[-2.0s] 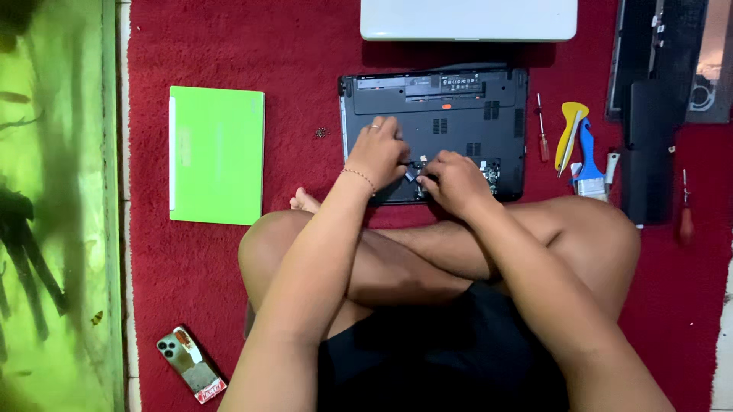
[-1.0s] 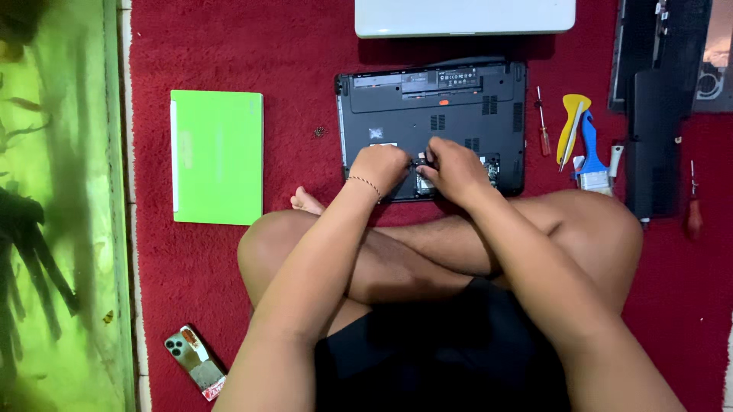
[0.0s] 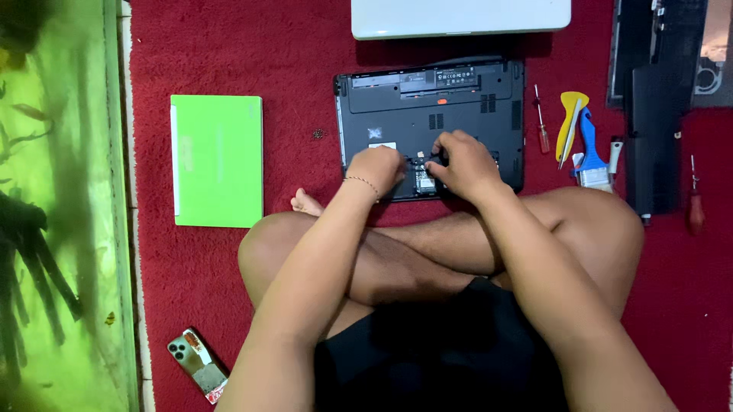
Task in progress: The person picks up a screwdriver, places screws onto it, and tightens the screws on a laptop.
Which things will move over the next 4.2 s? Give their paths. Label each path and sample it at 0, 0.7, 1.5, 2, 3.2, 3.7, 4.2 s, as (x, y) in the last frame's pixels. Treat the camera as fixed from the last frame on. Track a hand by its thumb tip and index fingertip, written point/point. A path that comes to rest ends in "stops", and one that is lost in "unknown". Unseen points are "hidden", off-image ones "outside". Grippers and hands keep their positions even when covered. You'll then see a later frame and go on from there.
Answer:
black upside-down laptop: (429, 130) (429, 130) (437, 150) (439, 142) stops
small red-handled screwdriver: (541, 122) (541, 122) (541, 122) (541, 122) (541, 122) (547, 89) (392, 130)
left hand: (400, 174)/(400, 172) (366, 163)/(338, 142) (376, 175)/(351, 168) (382, 154)/(351, 156) (321, 119)/(308, 111) (297, 147)/(290, 145) (317, 134)/(320, 136)
right hand: (431, 165)/(437, 155) (492, 139)/(525, 106) (498, 153)/(530, 129) (498, 146)/(532, 124) (534, 141)/(546, 134) (559, 111)/(563, 110) (434, 146)/(426, 132)

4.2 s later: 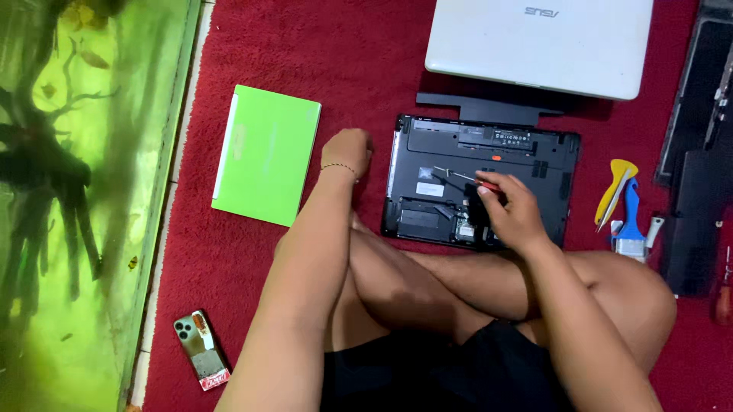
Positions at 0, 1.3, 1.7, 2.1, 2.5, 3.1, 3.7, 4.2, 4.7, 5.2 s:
small red-handled screwdriver: (474, 181) (514, 176) (523, 163) (521, 161) (516, 167) (427, 102) (393, 97) (388, 97) stops
tiny screw: hidden (443, 162) (461, 159) (458, 160) (460, 165) hidden hidden hidden hidden hidden
left hand: (366, 152)/(368, 154) (442, 163)/(445, 151) (456, 165)/(463, 154) (454, 163)/(459, 153) (458, 171)/(464, 159) (392, 149)/(387, 121) (393, 145)/(399, 125) (398, 146)/(401, 122) (401, 144)/(400, 122) (399, 113)/(389, 71)
right hand: (481, 189)/(476, 174) (537, 173)/(533, 167) (527, 164)/(535, 161) (524, 164)/(530, 162) (520, 170)/(528, 166) (436, 104)/(442, 98) (410, 97)/(415, 96) (406, 101)/(409, 100) (406, 105)/(420, 103) (398, 102)/(413, 95)

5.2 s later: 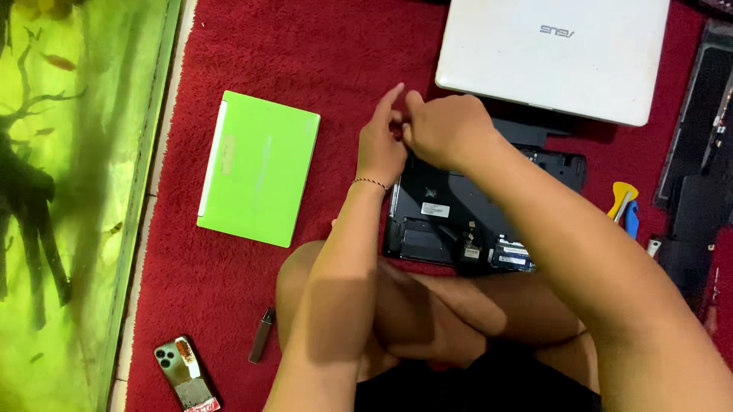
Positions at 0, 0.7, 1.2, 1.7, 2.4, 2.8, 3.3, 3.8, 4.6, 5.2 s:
small red-handled screwdriver: (404, 126) hidden hidden hidden hidden hidden (452, 144) (476, 190) (499, 166) (497, 167)
left hand: (406, 132)/(398, 87) (408, 126)/(401, 76) (427, 132)/(407, 74) (404, 129)/(410, 97) (351, 156)/(353, 158) (354, 153)/(347, 159) (356, 160)/(360, 164) (360, 162)/(362, 168) (443, 156)/(451, 152) (443, 162)/(449, 157)
right hand: (410, 123)/(424, 114) (400, 113)/(414, 94) (424, 117)/(426, 119) (399, 122)/(413, 102) (407, 128)/(414, 120) (405, 128)/(413, 113) (447, 149)/(457, 143) (479, 194)/(485, 188) (511, 164)/(514, 164) (506, 167)/(511, 165)

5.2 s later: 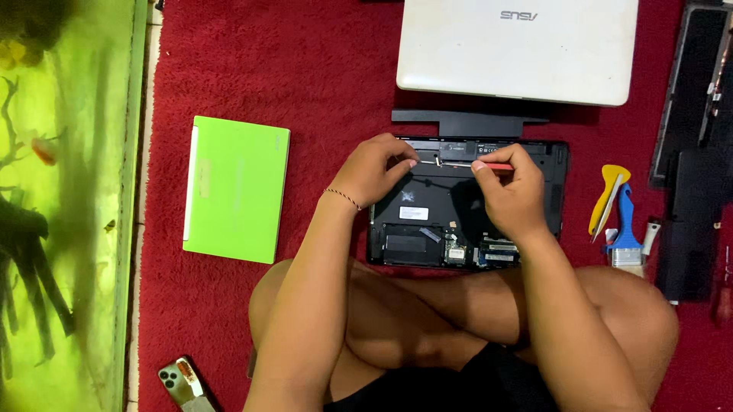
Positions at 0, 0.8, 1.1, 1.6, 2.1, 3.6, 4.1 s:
small red-handled screwdriver: (468, 165) (471, 164) (470, 165) (467, 166) (418, 143) hidden hidden
left hand: (411, 165)/(417, 160) (414, 164)/(419, 158) (414, 162)/(420, 158) (413, 168)/(420, 164) (364, 158)/(372, 156) (383, 141)/(376, 83) (386, 142)/(371, 73)
right hand: (478, 164)/(483, 161) (483, 163)/(487, 161) (481, 164)/(487, 162) (477, 165)/(484, 162) (417, 143)/(425, 137) (377, 129)/(387, 118) (386, 128)/(401, 125)

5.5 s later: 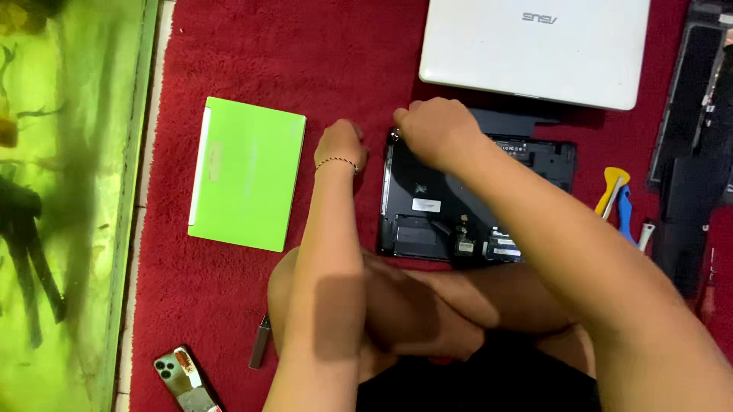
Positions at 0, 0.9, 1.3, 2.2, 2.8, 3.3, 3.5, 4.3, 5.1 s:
small red-handled screwdriver: hidden (503, 164) (498, 161) (491, 163) (496, 155) (476, 144) (470, 142) (452, 141) (461, 140)
tiny screw: hidden hidden hidden (442, 152) (457, 156) hidden hidden hidden hidden
left hand: (364, 150)/(363, 142) (355, 152)/(349, 150) (384, 145)/(385, 144) (438, 154)/(442, 149) (428, 169)/(437, 151) (425, 180)/(435, 152) (427, 179)/(435, 152) (453, 148)/(462, 97) (466, 148)/(465, 99)
right hand: (409, 128)/(410, 125) (511, 172)/(510, 163) (508, 167)/(507, 157) (506, 170)/(502, 162) (508, 154)/(510, 148) (485, 142)/(490, 140) (473, 143)/(479, 142) (461, 136)/(474, 127) (475, 136)/(471, 124)

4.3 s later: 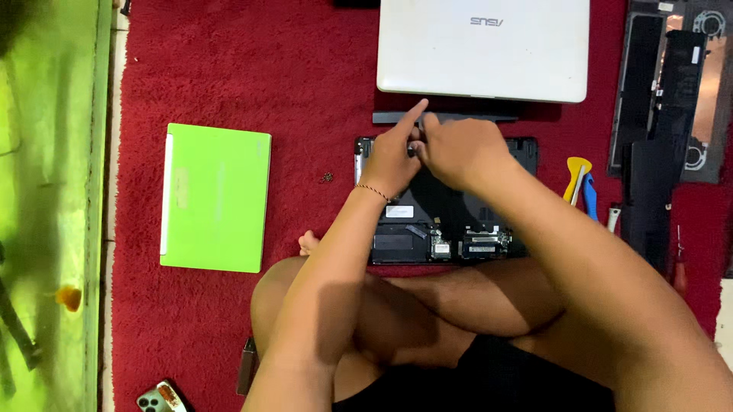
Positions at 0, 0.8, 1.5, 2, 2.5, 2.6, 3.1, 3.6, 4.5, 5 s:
left hand: (420, 153)/(422, 102) (433, 151)/(426, 104) (431, 150)/(429, 103) (436, 156)/(430, 106) (431, 155)/(427, 107) (433, 156)/(428, 109) (433, 156)/(425, 103) (342, 125)/(341, 105) (318, 174)/(310, 169) (325, 159)/(310, 159)

